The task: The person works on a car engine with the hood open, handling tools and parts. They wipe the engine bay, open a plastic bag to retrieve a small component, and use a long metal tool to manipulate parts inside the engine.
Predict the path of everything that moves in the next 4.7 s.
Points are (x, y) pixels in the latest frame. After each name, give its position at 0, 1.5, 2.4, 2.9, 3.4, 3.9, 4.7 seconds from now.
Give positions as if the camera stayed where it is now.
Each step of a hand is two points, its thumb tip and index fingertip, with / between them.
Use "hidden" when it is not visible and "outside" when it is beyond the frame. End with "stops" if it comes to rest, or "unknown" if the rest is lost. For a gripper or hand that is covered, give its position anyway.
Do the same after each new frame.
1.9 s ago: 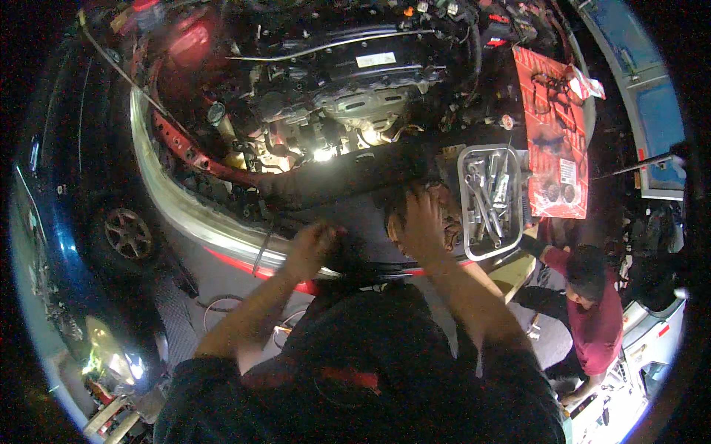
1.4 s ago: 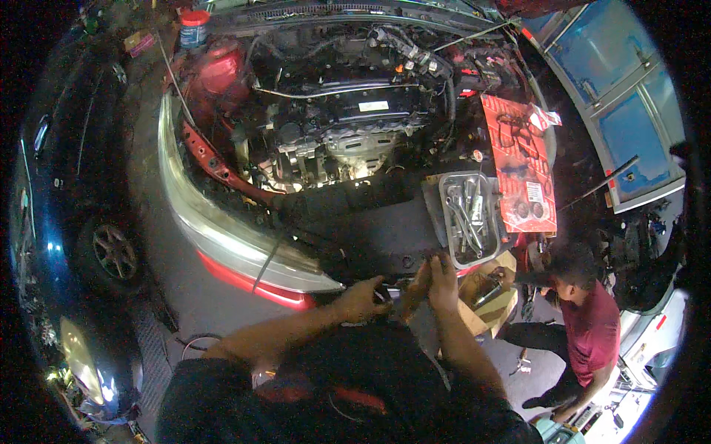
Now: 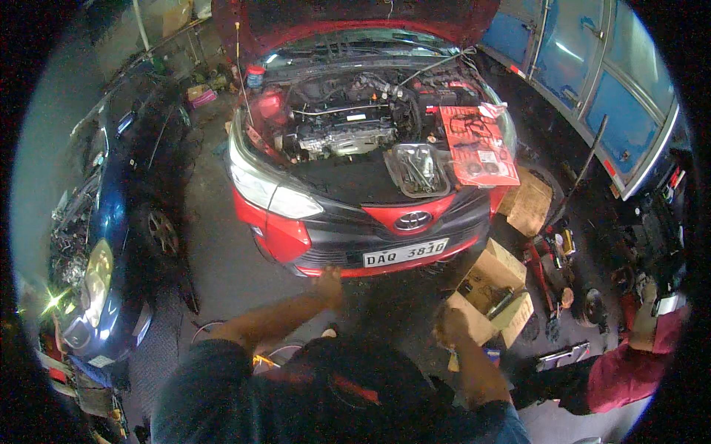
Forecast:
brown cloth rag: (447, 329) (358, 190) (371, 183) (369, 193) (362, 153) (304, 178) (344, 150)
long bent metal tube: (331, 110) (331, 110) (338, 88) (412, 174) (363, 183) (371, 180) (501, 279)
left hand: (345, 303)/(339, 272) (252, 296)/(252, 292) (353, 181)/(345, 173) (368, 191)/(368, 178) (366, 150)/(366, 147) (317, 167)/(319, 176) (341, 130)/(345, 132)
right hand: (441, 317)/(433, 322) (347, 147)/(350, 140) (374, 104)/(374, 101) (405, 206)/(402, 210) (364, 219)/(370, 221) (406, 208)/(405, 189) (466, 330)/(477, 331)

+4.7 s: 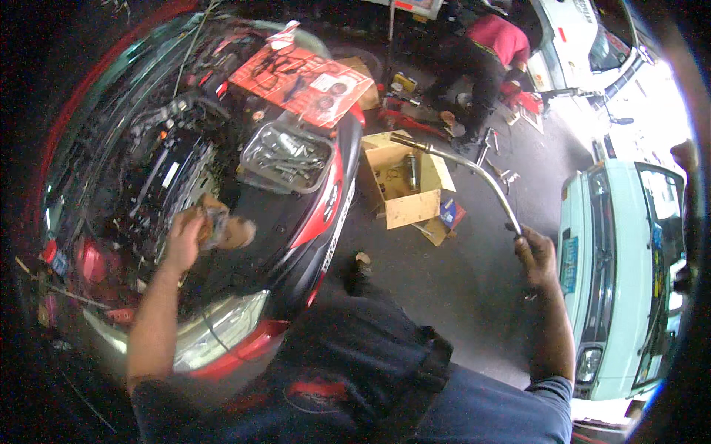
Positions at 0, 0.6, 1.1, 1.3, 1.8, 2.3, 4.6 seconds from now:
brown cloth rag: (222, 228) (457, 149) (405, 240) (284, 221) (242, 235) (237, 232) (237, 232)
long bent metal tube: (491, 182) (518, 176) (516, 216) (510, 171) (309, 174) (121, 189) hidden
small red and white parts box: (283, 36) (283, 36) (283, 36) (283, 36) (283, 36) (283, 36) (235, 125)
left hand: (195, 213)/(198, 210) (471, 149)/(453, 124) (414, 209)/(403, 224) (282, 199)/(274, 210) (264, 236)/(231, 232) (120, 203)/(134, 195) (267, 235)/(250, 254)
right hand: (517, 239)/(515, 229) (530, 223)/(526, 209) (548, 208)/(547, 199) (527, 204)/(526, 194) (369, 188)/(361, 185) (210, 265)/(201, 248) (246, 98)/(230, 94)

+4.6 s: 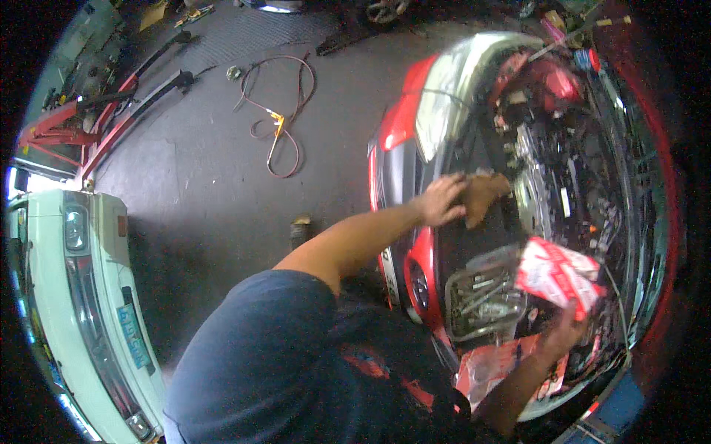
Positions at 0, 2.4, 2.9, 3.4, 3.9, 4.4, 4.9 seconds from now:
long bent metal tube: hidden (234, 84) (301, 57) (455, 227) (488, 253) (481, 259) (481, 259)
small red and white parts box: (558, 276) (245, 81) (244, 141) (266, 287) (422, 328) (524, 218) (522, 185)
left hand: (459, 211)/(462, 183) (201, 90)/(207, 86) (234, 62)/(249, 60) (424, 177)/(441, 183) (475, 221)/(493, 221) (484, 243)/(523, 211) (516, 207)/(527, 168)
right hand: (566, 306)/(580, 297) (246, 93)/(258, 92) (235, 154)/(247, 163) (252, 295)/(257, 303) (392, 342)/(397, 350) (537, 243)/(540, 242) (531, 203)/(554, 197)

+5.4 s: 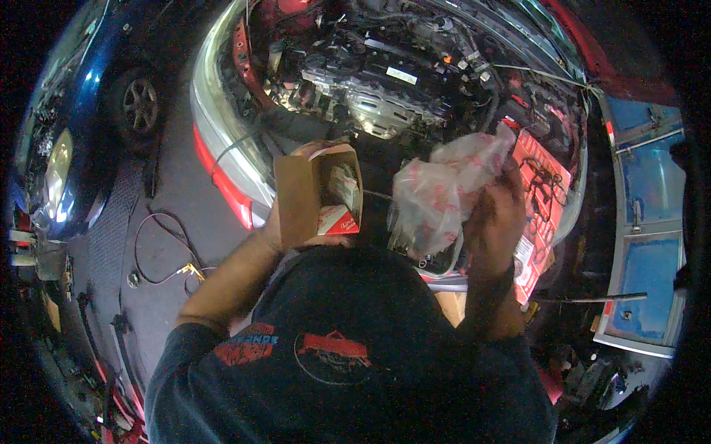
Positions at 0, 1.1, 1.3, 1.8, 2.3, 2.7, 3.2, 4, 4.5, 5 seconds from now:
small red and white parts box: (330, 193) (449, 193) (443, 189) (437, 182) stops
clear plastic bag of O-rings with red print: (442, 194) (424, 258) (437, 252) (423, 242) (425, 243) (417, 220) (368, 228) (299, 204) (324, 207) (347, 220)
left hand: (351, 238)/(330, 142) (435, 210)/(454, 169) (411, 203)/(429, 152) (421, 242)/(432, 220) (397, 213)/(388, 211) (376, 186)/(361, 169) (320, 186)/(325, 204) (288, 130)/(334, 152) (298, 158)/(330, 181) (312, 191)/(321, 189)
right hand: (476, 186)/(488, 159) (427, 285)/(436, 271) (444, 282)/(445, 277) (418, 261)/(432, 254) (461, 255)/(457, 253) (451, 242)/(464, 227) (404, 245)/(409, 234) (420, 219)/(428, 209) (322, 225)/(321, 213) (334, 241)/(323, 212)

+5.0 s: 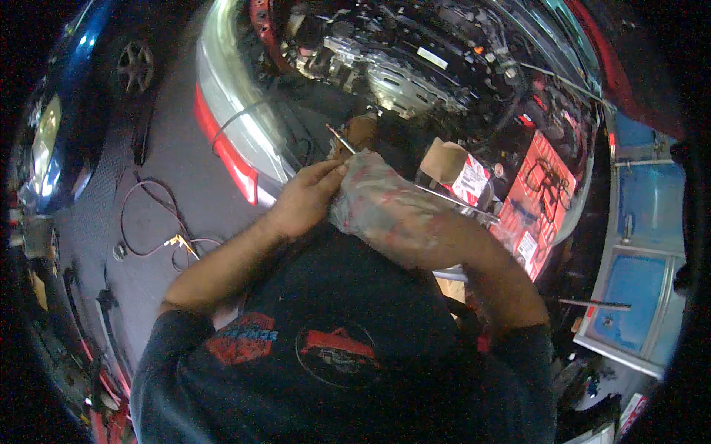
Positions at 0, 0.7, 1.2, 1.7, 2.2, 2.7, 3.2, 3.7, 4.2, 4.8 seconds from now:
clear plastic bag of O-rings with red print: (383, 208) (392, 219) (376, 202) (346, 213) (336, 228) (356, 159) (382, 137) (329, 169) (302, 64) (329, 106)
left hand: (346, 171)/(349, 168) (358, 176)/(368, 183) (346, 163)/(363, 176) (343, 153)/(375, 159) (320, 163)/(335, 150) (290, 86)/(294, 110) (246, 42)/(260, 52) (204, 52)/(220, 39) (238, 45)/(249, 18) (243, 55)/(292, 38)
right hand: (373, 231)/(359, 197) (392, 210)/(367, 191) (400, 228)/(400, 200) (487, 231)/(501, 223) (485, 265)/(507, 253) (432, 159)/(444, 141) (568, 159)/(580, 136) (526, 119)/(550, 100) (517, 72)/(561, 81) (476, 104)/(512, 72)

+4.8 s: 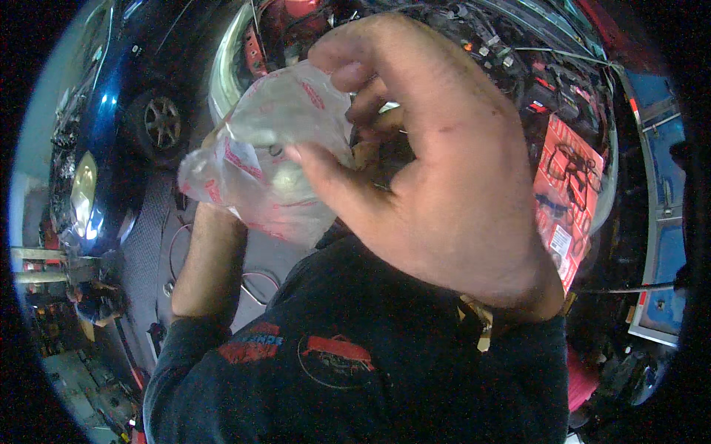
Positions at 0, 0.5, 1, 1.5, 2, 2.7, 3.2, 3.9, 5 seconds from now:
clear plastic bag of O-rings with red print: (276, 153) (321, 127) (329, 146) (360, 166) (367, 171) (335, 180) (325, 176) (354, 184) (349, 200)
left hand: (225, 120)/(262, 94) (257, 112)/(291, 101) (270, 129)/(297, 113) (303, 155)/(325, 141) (318, 157)/(339, 146) (299, 140)/(332, 131) (289, 141)/(320, 136) (316, 151)/(337, 147) (322, 178)/(338, 182)
right hand: (302, 135)/(341, 85) (311, 184)/(306, 166) (307, 162)/(300, 150) (337, 177)/(330, 159) (331, 173)/(329, 164) (366, 184)/(357, 167) (354, 204)/(339, 177) (338, 194)/(322, 174) (344, 214)/(350, 208)

